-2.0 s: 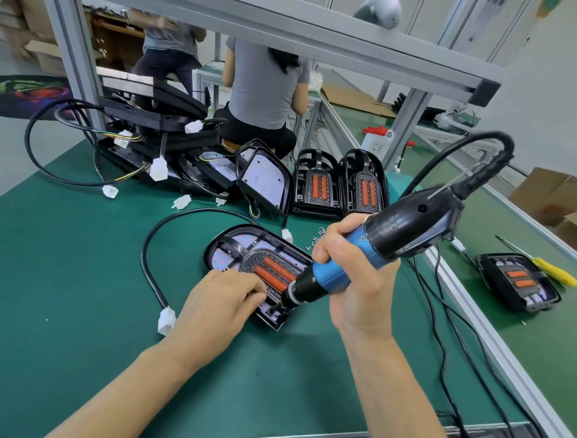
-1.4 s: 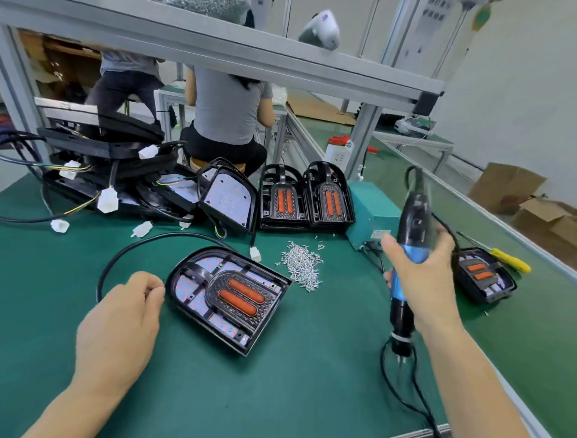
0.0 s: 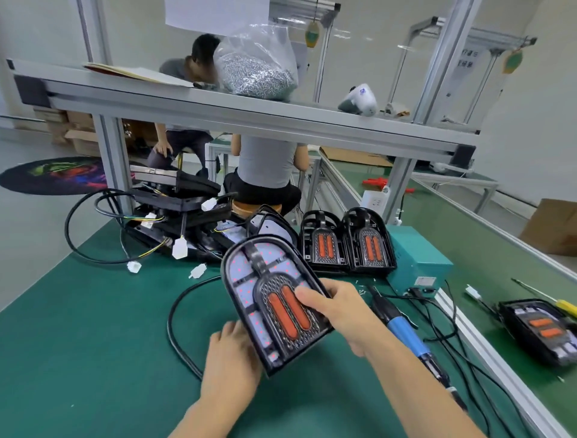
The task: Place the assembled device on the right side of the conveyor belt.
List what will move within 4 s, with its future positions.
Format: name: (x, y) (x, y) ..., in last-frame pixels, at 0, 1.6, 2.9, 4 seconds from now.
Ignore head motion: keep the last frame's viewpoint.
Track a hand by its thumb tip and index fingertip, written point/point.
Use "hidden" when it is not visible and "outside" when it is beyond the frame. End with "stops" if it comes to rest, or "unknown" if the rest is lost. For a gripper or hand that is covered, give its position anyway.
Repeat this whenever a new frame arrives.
assembled black lamp with orange strips and cable: (278, 303) (312, 267) (294, 291) (344, 290)
left hand: (256, 358)/(264, 345) (161, 312)/(164, 306) (231, 273)/(231, 255) (299, 252)/(321, 245)
right hand: (292, 291)/(293, 299) (327, 265)/(316, 270) (308, 285)/(294, 292) (349, 294)/(333, 283)

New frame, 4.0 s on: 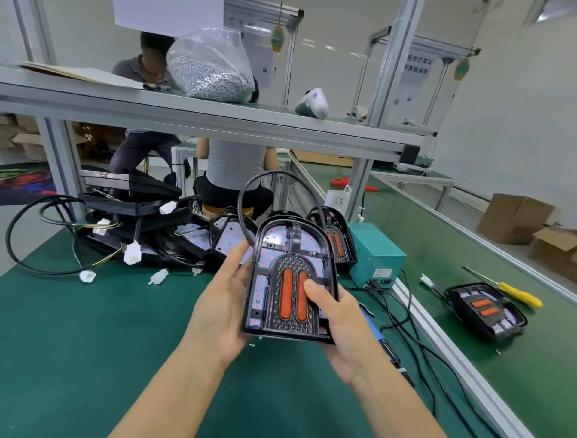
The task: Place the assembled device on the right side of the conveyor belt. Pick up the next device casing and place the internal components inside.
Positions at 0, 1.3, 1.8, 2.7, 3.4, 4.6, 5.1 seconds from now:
assembled black lamp with orange strips and cable: (291, 282) outside outside outside (491, 352) stops
black casing with white LED board and cable: (129, 185) (129, 185) (129, 185) (129, 185) (129, 185) (129, 185) (148, 188)
left hand: (254, 249)/(277, 242) (528, 370)/(497, 320) (537, 419)/(563, 371) (493, 399)/(509, 366) (429, 348)/(442, 313) (163, 187)/(152, 147) (133, 172)/(141, 167)
right hand: (301, 286)/(290, 277) (567, 359)/outside (569, 360)/outside (537, 367)/(538, 347) (454, 300)/(458, 279) (218, 265)/(224, 246) (181, 225)/(192, 208)

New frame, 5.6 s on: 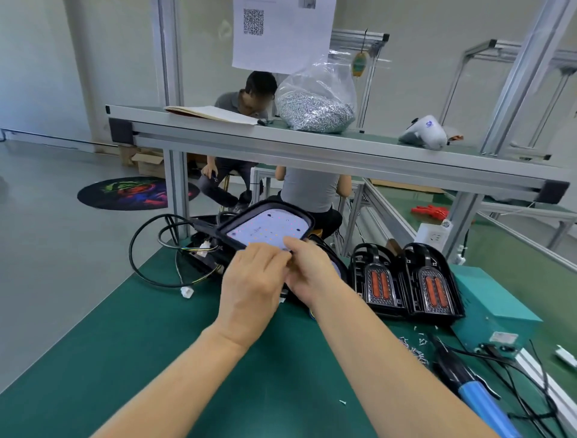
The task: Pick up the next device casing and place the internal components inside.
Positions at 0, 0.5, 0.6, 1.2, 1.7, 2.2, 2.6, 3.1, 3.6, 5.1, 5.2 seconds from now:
black casing with white LED board and cable: (267, 228) (358, 254) (347, 267) (323, 332) (286, 389) (292, 401) (298, 401) (301, 390) (303, 393) (283, 398) (281, 392)
black insert frame with two orange strips: (378, 282) (378, 282) (378, 282) (378, 282) (378, 282) (378, 282) (378, 282) (377, 273) (375, 270) (297, 405) (293, 402)
left hand: (279, 264)/(282, 258) (269, 240)/(291, 264) (273, 220)/(298, 247) (269, 261)/(289, 246) (221, 328)/(240, 311) (246, 339)/(247, 328) (253, 353)/(258, 363) (252, 348)/(253, 359) (254, 341)/(257, 354) (238, 374)/(257, 345) (228, 374)/(248, 342)
right hand: (281, 244)/(280, 237) (368, 259)/(356, 258) (362, 269)/(347, 269) (347, 327)/(336, 335) (322, 389)/(310, 388) (327, 380)/(328, 400) (380, 314)/(379, 308) (357, 285)/(394, 282) (364, 282)/(397, 273) (309, 429)/(320, 388) (350, 397)/(351, 374)

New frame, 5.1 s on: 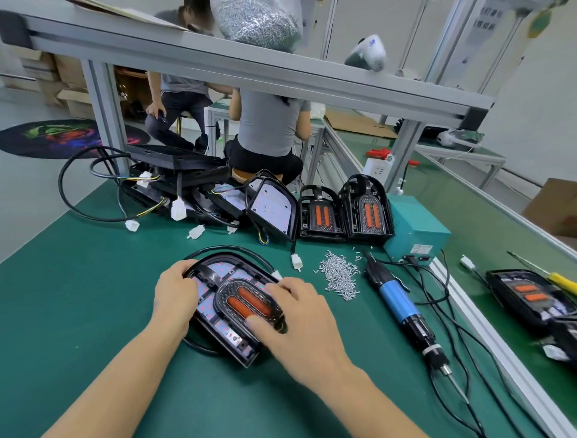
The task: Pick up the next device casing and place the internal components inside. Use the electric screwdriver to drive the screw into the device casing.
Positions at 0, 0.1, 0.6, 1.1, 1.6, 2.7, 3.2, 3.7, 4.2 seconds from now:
blue and black electric screwdriver: (398, 301) (398, 301) (398, 301) (398, 301) (398, 301) (401, 293) (437, 207) (397, 204) (398, 209)
black casing with white LED board and cable: (234, 307) (233, 302) (220, 304) (241, 306) (275, 304) stops
black insert frame with two orange strips: (241, 303) (237, 301) (226, 303) (245, 305) (281, 302) stops
small silver screw: hidden hidden hidden hidden (296, 241) hidden (275, 264) (279, 257) (282, 260)
left hand: (188, 288)/(206, 263) (178, 288)/(197, 261) (172, 289)/(190, 265) (193, 285)/(205, 263) (295, 244)/(306, 246) (260, 260)/(261, 256) (271, 268)/(274, 261) (279, 262)/(284, 265) (282, 264)/(286, 268)
right hand: (248, 314)/(261, 288) (286, 291)/(289, 277) (291, 288)/(284, 288) (300, 284)/(297, 288) (298, 241)/(296, 242) (388, 308)/(410, 298) (419, 188)/(427, 175) (389, 181)/(407, 175) (387, 185)/(407, 176)

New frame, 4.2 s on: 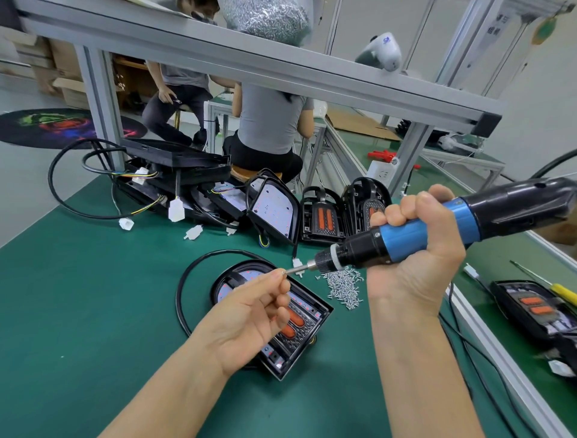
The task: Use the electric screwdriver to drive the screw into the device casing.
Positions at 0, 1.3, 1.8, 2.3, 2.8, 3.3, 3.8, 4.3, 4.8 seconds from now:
blue and black electric screwdriver: (428, 231) (398, 239) (342, 224) (325, 221) (320, 221) (314, 222) (322, 227) (317, 226) (437, 249)
small silver screw: (287, 273) (288, 285) (253, 287) (247, 290) hidden hidden hidden hidden hidden
left hand: (286, 277)/(290, 282) (275, 303)/(233, 256) (273, 302)/(233, 256) (273, 302)/(233, 256) (274, 300)/(233, 257) (274, 298)/(233, 256) (275, 300)/(231, 259) (276, 298)/(234, 258) (262, 272)/(247, 246)
right hand: (406, 198)/(427, 189) (367, 220)/(392, 208) (317, 211)/(335, 205) (300, 211)/(316, 203) (296, 212)/(305, 207) (286, 214)/(298, 215) (292, 220)/(299, 213) (285, 225)/(295, 207) (417, 223)/(441, 206)

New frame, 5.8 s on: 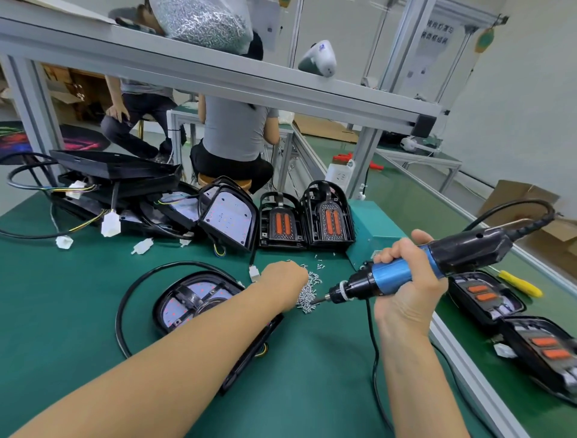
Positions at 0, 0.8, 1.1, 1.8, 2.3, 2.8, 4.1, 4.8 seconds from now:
blue and black electric screwdriver: (410, 269) (400, 267) (401, 260) (369, 251) (357, 261) (343, 273) (404, 279) (402, 270)
black casing with white LED board and cable: (203, 312) (203, 312) (203, 312) (203, 312) (203, 312) (207, 335) (214, 327) (214, 327)
black insert frame with two orange strips: (200, 305) (200, 305) (200, 305) (200, 305) (200, 305) (219, 341) (231, 338) (231, 338)
small silver screw: hidden (269, 265) (259, 278) (242, 289) (257, 309) hidden hidden hidden
left hand: (280, 284)/(288, 292) (266, 271)/(266, 259) (256, 282)/(251, 274) (238, 298)/(234, 287) (228, 301)/(230, 298) (238, 310)/(247, 311) (276, 280)/(287, 287) (354, 320)/(364, 295)
right hand: (395, 243)/(411, 235) (383, 239)/(400, 231) (387, 230)/(403, 219) (356, 223)/(373, 210) (336, 234)/(352, 224) (323, 246)/(335, 243) (392, 249)/(407, 234) (383, 248)/(400, 231)

